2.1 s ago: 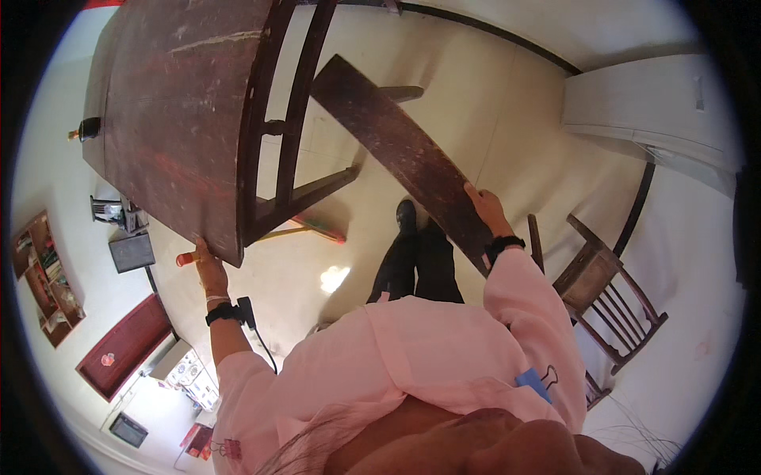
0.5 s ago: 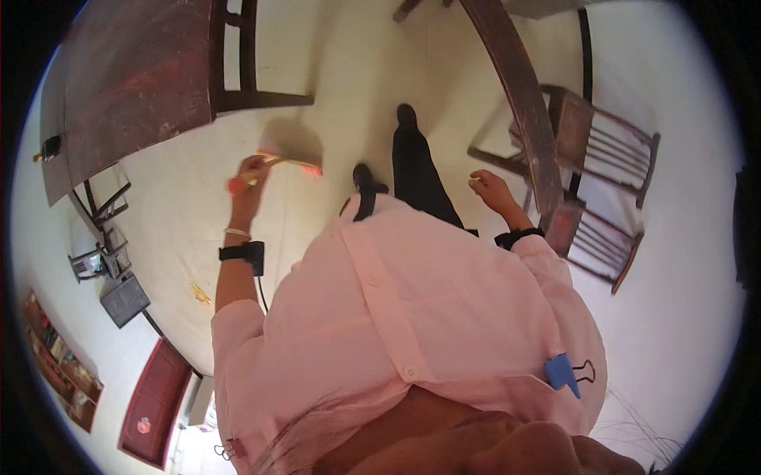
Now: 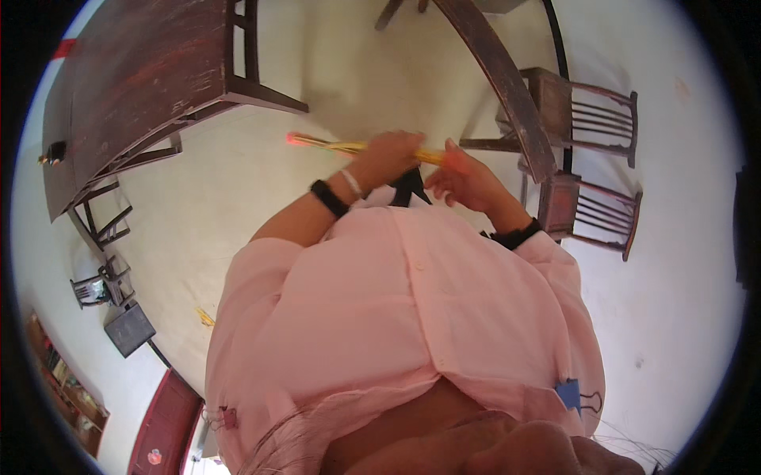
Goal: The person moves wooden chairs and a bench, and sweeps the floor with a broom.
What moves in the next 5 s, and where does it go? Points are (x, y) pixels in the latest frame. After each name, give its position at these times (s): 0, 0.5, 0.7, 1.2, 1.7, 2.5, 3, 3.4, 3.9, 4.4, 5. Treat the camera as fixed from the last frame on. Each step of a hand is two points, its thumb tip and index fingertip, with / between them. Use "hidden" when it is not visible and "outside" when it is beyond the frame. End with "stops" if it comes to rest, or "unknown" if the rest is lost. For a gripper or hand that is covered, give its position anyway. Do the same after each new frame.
yellow-handled broom: (363, 148) (443, 144) (475, 127) (418, 122) (384, 22) (318, 8) (302, 9) outside (308, 17) (295, 20) (260, 10)
left hand: (414, 160)/(420, 143) (369, 141)/(373, 128) (264, 182)/(258, 172) (232, 192)/(228, 189) (221, 86)/(219, 89) (211, 72)/(205, 76) (211, 75)/(206, 79) (211, 78)/(206, 81) (210, 83)/(204, 87) (202, 100)/(196, 103) (202, 99)/(195, 104)
right hand: (455, 149)/(432, 160) (502, 194)/(499, 195) (507, 182)/(505, 181) (456, 166)/(455, 161) (443, 76)/(439, 73) (376, 22)/(383, 29) (330, 29)/(333, 35) (331, 12)/(336, 17) (352, 25)/(360, 35) (325, 45)/(327, 54) (282, 20)/(285, 24)

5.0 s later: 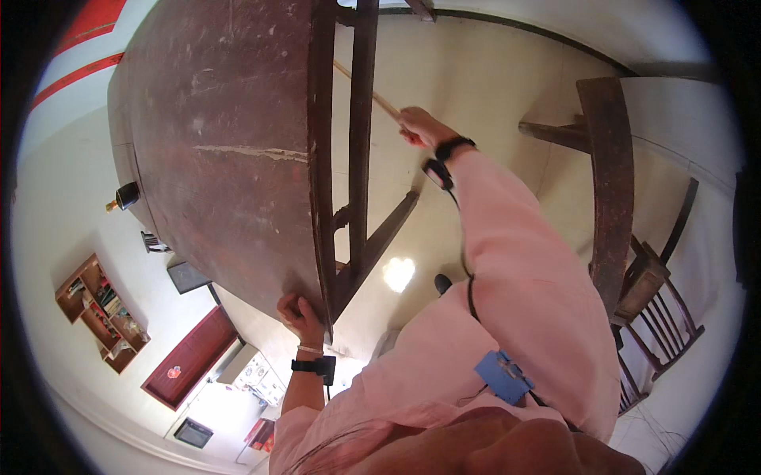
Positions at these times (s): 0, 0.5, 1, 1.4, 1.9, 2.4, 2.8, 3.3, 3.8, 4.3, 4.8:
yellow-handled broom: (371, 94) (499, 154) (506, 163) (499, 149) (509, 137) (467, 222) (425, 170) (446, 204) (463, 258) (467, 239) (437, 265)
left hand: (299, 300)/(292, 296) (304, 289)/(298, 287) (304, 282)/(297, 280) (303, 280)/(298, 277) (306, 275)/(299, 272) (308, 274)/(303, 272) (308, 276)/(304, 275) (310, 273)/(305, 272) (312, 270)/(308, 270) (313, 266)/(307, 264) (312, 263)/(307, 261)
right hand: (401, 124)/(405, 130) (554, 239)/(552, 228) (552, 244)/(545, 238) (535, 224)/(533, 233) (529, 220)/(524, 230) (523, 287)/(518, 298) (458, 220)/(458, 227) (502, 267)/(501, 275) (502, 305)/(491, 312) (519, 310)/(512, 309) (504, 317)/(497, 318)

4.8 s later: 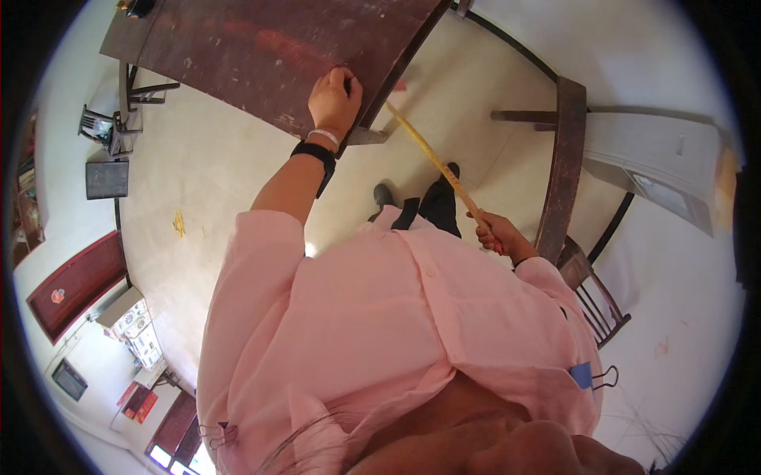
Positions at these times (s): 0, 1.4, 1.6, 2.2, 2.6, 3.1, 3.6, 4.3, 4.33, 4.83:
yellow-handled broom: (430, 154) (455, 198) (446, 237) (324, 173) (338, 135) (284, 176) (302, 184) (310, 187) (309, 190) (284, 167)
left hand: (353, 80)/(348, 77) (316, 296)/(317, 296) (307, 283)/(308, 282) (249, 269)/(250, 268) (252, 292)/(255, 292) (244, 267)/(248, 266) (257, 287)/(260, 288) (253, 270)/(256, 269) (254, 272)/(256, 272) (248, 263)/(252, 263)
right hand: (483, 214)/(473, 220) (516, 253)/(515, 254) (507, 288)/(510, 283) (368, 237)/(378, 229) (348, 168)/(347, 172) (323, 235)/(337, 218) (331, 227)/(332, 230) (336, 226)/(340, 230) (336, 233)/(339, 237) (314, 221)/(324, 221)

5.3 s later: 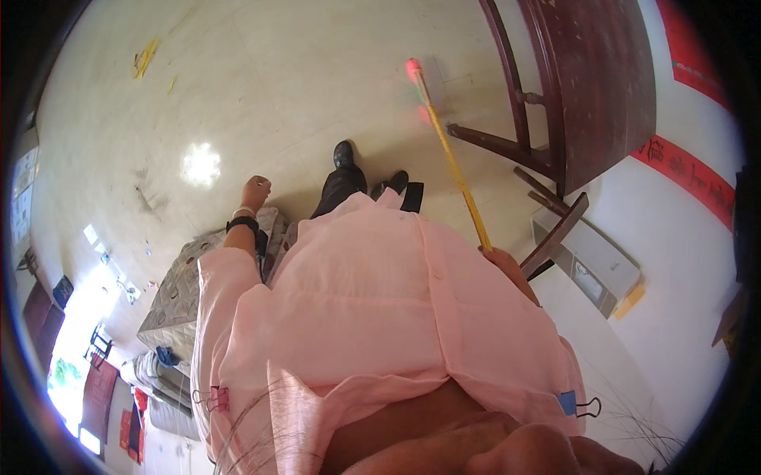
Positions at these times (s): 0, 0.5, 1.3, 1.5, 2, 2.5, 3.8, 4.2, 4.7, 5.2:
yellow-handled broom: (449, 159) (416, 165) (387, 114) (368, 102) (481, 68) (463, 62) (452, 18) (444, 50) (331, 72) (430, 64)
left hand: (270, 180)/(268, 181) (277, 166)/(275, 167) (265, 198)/(266, 197) (263, 208)/(264, 209) (271, 194)/(270, 193) (293, 210)/(292, 211) (306, 190)/(306, 191) (293, 178)/(293, 178) (276, 221)/(276, 221) (272, 206)/(272, 206)
right hand: (481, 247)/(479, 248) (464, 229)/(461, 231) (439, 169)/(441, 171) (458, 173)/(456, 172) (477, 118)/(479, 122) (461, 112)/(464, 111) (447, 62)/(450, 63) (469, 112)/(470, 113) (388, 120)/(391, 117) (478, 109)/(484, 110)

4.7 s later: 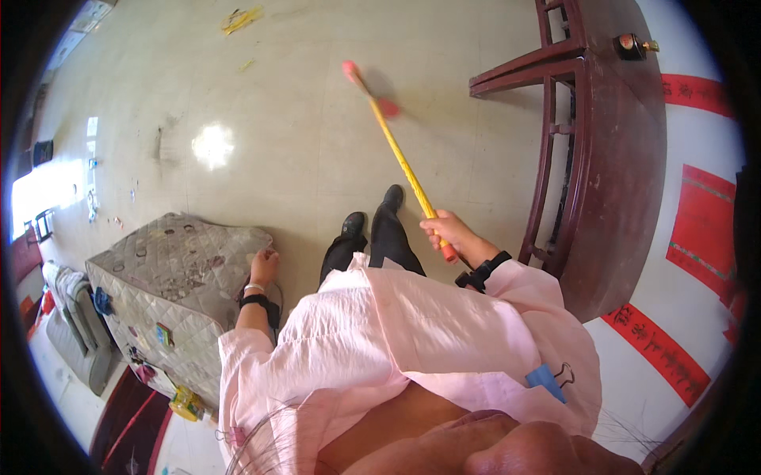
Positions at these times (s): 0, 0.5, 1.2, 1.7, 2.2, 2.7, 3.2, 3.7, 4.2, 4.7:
yellow-handled broom: (402, 160) (483, 200) (448, 161) (425, 128) (425, 136) (342, 179) (296, 101) (302, 137) (348, 275) (242, 131)
left hand: (277, 254)/(275, 254) (281, 240)/(279, 239) (290, 254)/(288, 253) (302, 287)/(301, 287) (285, 259)/(284, 258) (271, 290)/(273, 289) (293, 286)/(294, 286) (360, 305)/(362, 304) (421, 303)/(423, 302) (413, 296)/(415, 294)
right hand: (425, 227)/(429, 225) (501, 252)/(505, 255) (509, 216)/(502, 214) (437, 146)/(445, 144) (487, 180)/(482, 177) (358, 163)/(357, 176) (360, 95)/(354, 104) (380, 62)/(370, 58) (330, 222)/(328, 222) (230, 42)/(227, 41)

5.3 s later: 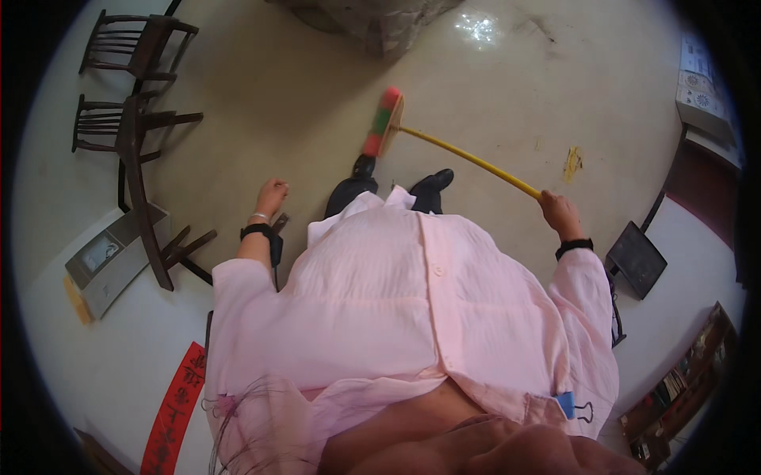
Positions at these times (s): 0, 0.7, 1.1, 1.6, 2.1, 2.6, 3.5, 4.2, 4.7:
yellow-handled broom: (470, 157) (583, 170) (506, 239) (525, 266) (590, 164) (566, 201) (592, 253) (571, 253) (615, 195)
left hand: (287, 188)/(286, 189) (361, 150)/(358, 150) (415, 106)/(410, 104) (448, 69)/(444, 67) (434, 50)/(430, 50) (478, 49)/(473, 49) (470, 102)/(464, 99) (541, 98)/(537, 93) (511, 58)/(507, 55)
right hand: (551, 201)/(553, 199) (593, 241)/(594, 245) (491, 325)/(487, 332) (538, 303)/(535, 313) (605, 217)/(601, 229) (551, 274)/(544, 281) (599, 293)/(596, 297) (545, 295)/(540, 300) (608, 206)/(608, 208)

